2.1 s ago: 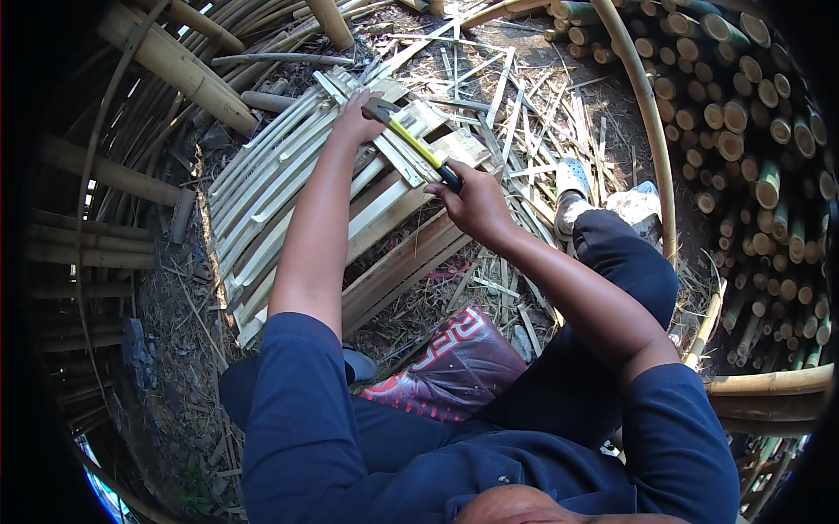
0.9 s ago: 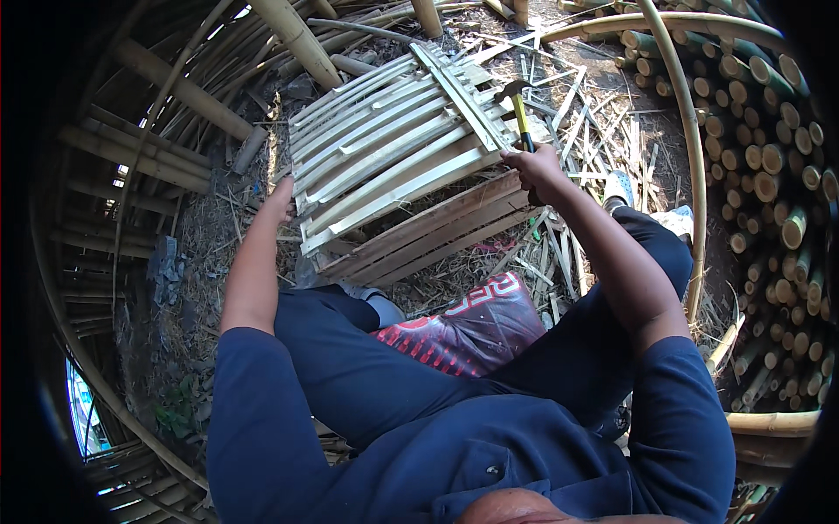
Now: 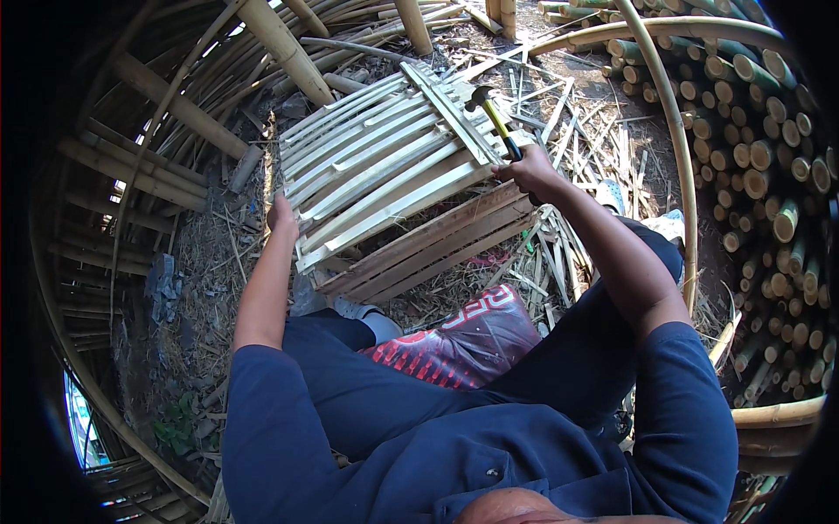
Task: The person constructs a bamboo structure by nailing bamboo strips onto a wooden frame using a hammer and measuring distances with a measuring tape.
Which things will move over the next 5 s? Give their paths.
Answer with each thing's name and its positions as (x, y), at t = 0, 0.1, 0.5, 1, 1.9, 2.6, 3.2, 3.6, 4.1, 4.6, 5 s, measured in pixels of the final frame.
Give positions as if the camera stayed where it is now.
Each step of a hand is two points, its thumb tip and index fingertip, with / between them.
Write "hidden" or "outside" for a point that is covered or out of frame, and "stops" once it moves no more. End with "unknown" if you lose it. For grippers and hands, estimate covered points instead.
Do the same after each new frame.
yellow-handled claw hammer: (502, 131) (499, 127) (506, 111) (481, 118) (492, 110) (497, 115) (531, 101) (576, 110) (574, 146) (568, 152) (567, 153)
bamboo slat panel: (380, 160) (374, 160) (378, 154) (354, 182) (356, 191) (363, 192) (382, 174) (415, 155) (427, 157) (439, 158) (431, 145)
left hand: (280, 192)/(294, 198) (278, 193)/(290, 200) (271, 197)/(286, 195) (274, 227)/(289, 215) (288, 241)/(307, 229) (284, 243)/(299, 235) (292, 224)/(305, 217) (315, 192)/(329, 187) (321, 186)/(333, 186) (339, 175)/(330, 160) (517, 114)/(510, 107)
right hand: (493, 170)/(511, 170) (493, 165)/(511, 167) (492, 145)/(507, 144) (478, 145)/(493, 144) (489, 138)/(501, 137) (492, 144)/(502, 146) (521, 130)/(530, 131) (562, 138)/(566, 138) (559, 173)/(567, 173) (550, 177)/(559, 179) (548, 177)/(561, 181)

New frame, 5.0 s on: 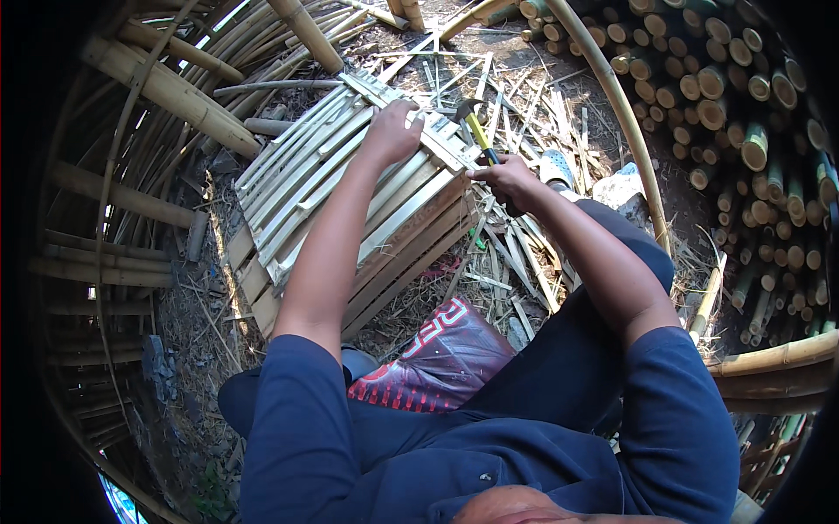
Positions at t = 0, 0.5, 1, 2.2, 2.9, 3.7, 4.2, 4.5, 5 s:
yellow-handled claw hammer: (484, 144) (486, 146) (517, 119) (494, 172) (454, 124) (448, 128) (478, 131) (494, 161) (496, 174)
left hand: (419, 119)/(413, 113) (442, 123)/(431, 107) (441, 127)/(420, 109) (437, 123)/(411, 103) (425, 126)/(415, 110) (423, 130)/(413, 110) (424, 126)/(406, 104) stops
right hand: (469, 177)/(485, 176) (473, 176)/(489, 183) (528, 149)/(539, 169) (508, 188)/(533, 207) (460, 159)/(466, 156) (454, 165)/(466, 168) (488, 146)/(507, 179) (510, 178)/(530, 205) (512, 189)/(532, 213)

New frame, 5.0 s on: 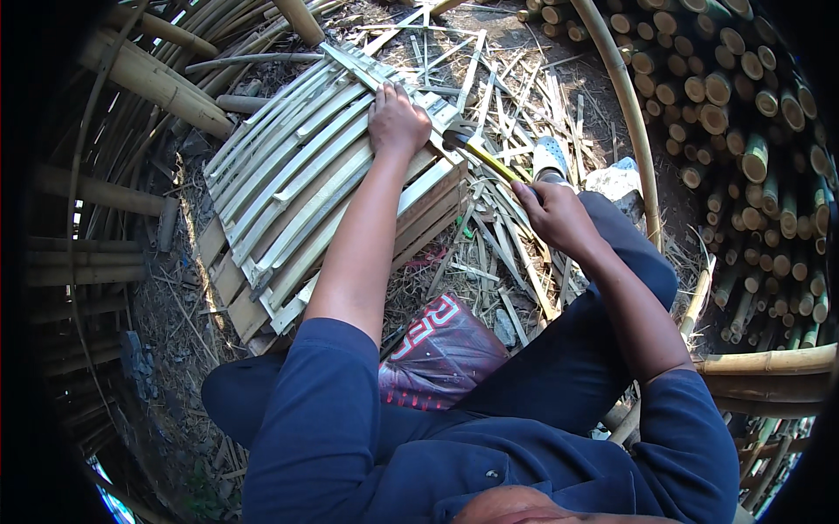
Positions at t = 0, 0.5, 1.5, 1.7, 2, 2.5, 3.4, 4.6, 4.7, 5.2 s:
yellow-handled claw hammer: (497, 166) (504, 151) (496, 157) (495, 155) (494, 160) (490, 167) (498, 161) (457, 108) (454, 108) (449, 110)
right hand: (515, 185)/(533, 210) (518, 179)/(536, 205) (517, 180)/(538, 203) (514, 181)/(535, 204) (513, 183)/(535, 207) (512, 188)/(536, 199) (515, 185)/(538, 197) (437, 143)/(472, 151) (436, 145)/(472, 153) (458, 148)/(469, 146)

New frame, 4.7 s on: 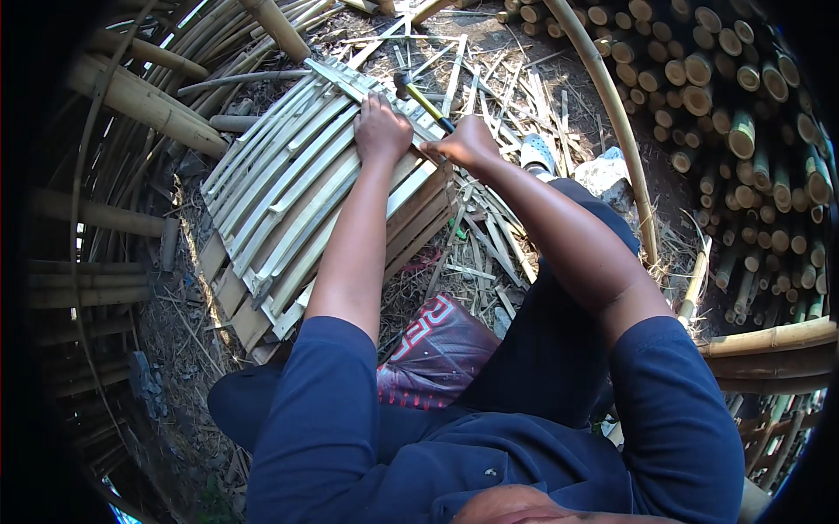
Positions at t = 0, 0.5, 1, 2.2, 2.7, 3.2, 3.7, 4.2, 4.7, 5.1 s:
yellow-handled claw hammer: (434, 113) (430, 115) (431, 116) (467, 92) (432, 115) (430, 118) stops
right hand: (419, 150)/(454, 154) (441, 150)/(452, 148) (435, 150)/(454, 150) (449, 121)/(450, 117) (444, 139)/(454, 138) (441, 151)/(453, 144) (438, 151)/(451, 148) (440, 150)/(456, 148) (437, 152)/(452, 149) (429, 155)/(451, 152)

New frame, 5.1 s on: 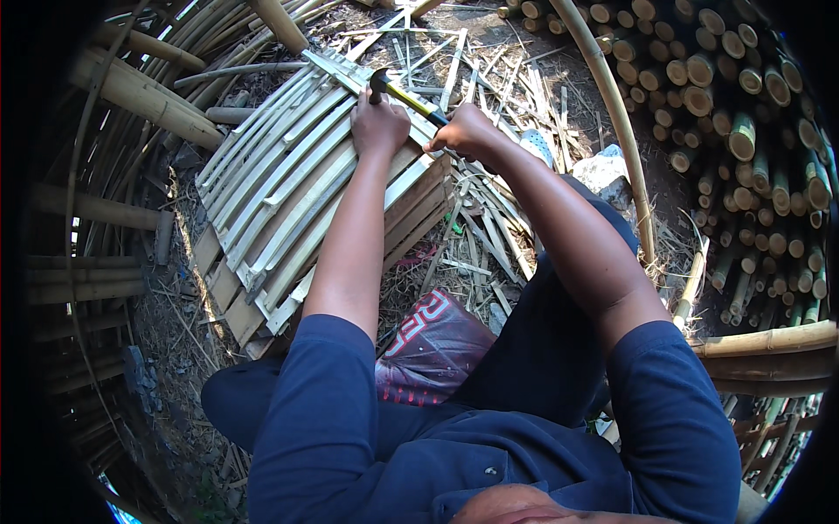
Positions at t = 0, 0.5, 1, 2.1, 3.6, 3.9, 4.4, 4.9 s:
yellow-handled claw hammer: (425, 111) (426, 108) (425, 104) (426, 104) (431, 106) (434, 102) (436, 97) (432, 95)
left hand: (390, 105)/(378, 96) (391, 104)/(378, 92) (391, 105)/(378, 99) (390, 104)/(378, 96) (413, 122)/(408, 116) (415, 126)/(410, 116) (419, 133)/(412, 119) (408, 124)/(407, 119)
right hand: (428, 149)/(450, 146) (427, 139)/(451, 137) (420, 139)/(443, 135) (422, 126)/(436, 139) (423, 130)/(427, 135) (422, 124)/(429, 132) (421, 119)/(429, 126) (414, 118)/(431, 125)

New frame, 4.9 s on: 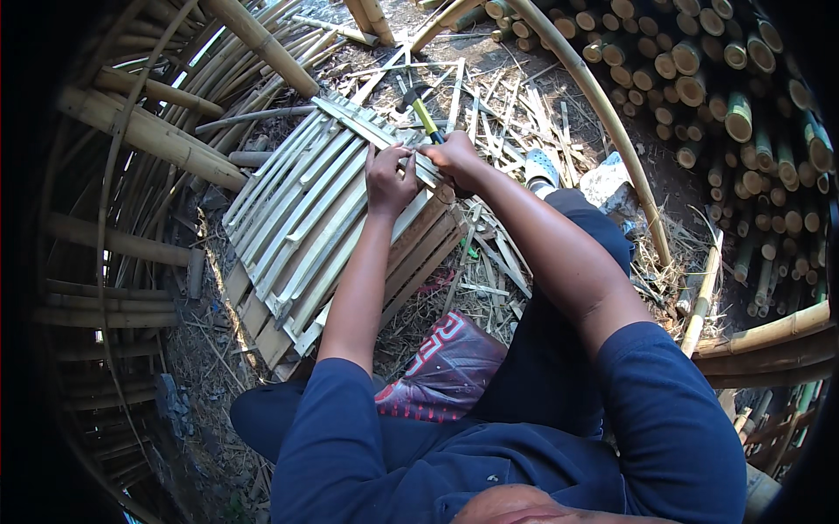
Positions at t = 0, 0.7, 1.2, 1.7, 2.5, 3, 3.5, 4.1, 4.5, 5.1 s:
yellow-handled claw hammer: (431, 130) (446, 143) (444, 144) (444, 146) (440, 143) (444, 145) (443, 144) (456, 112) (468, 156) (468, 171)
left hand: (413, 159)/(410, 155) (405, 152)/(403, 149) (380, 153)/(377, 153) (388, 150)/(384, 141) (425, 173)/(422, 165) (430, 175)/(425, 168) (429, 178)/(424, 173) (435, 176)/(430, 173) (437, 175)/(430, 180) (439, 174)/(429, 182)
right hand: (417, 153)/(434, 157) (436, 187)/(466, 178) (437, 186)/(467, 177) (444, 189)/(461, 178) (436, 191)/(457, 173) (437, 191)/(459, 174) (438, 191)/(458, 176) (457, 135)/(474, 147) (479, 169)/(509, 192) (475, 186)/(507, 203)

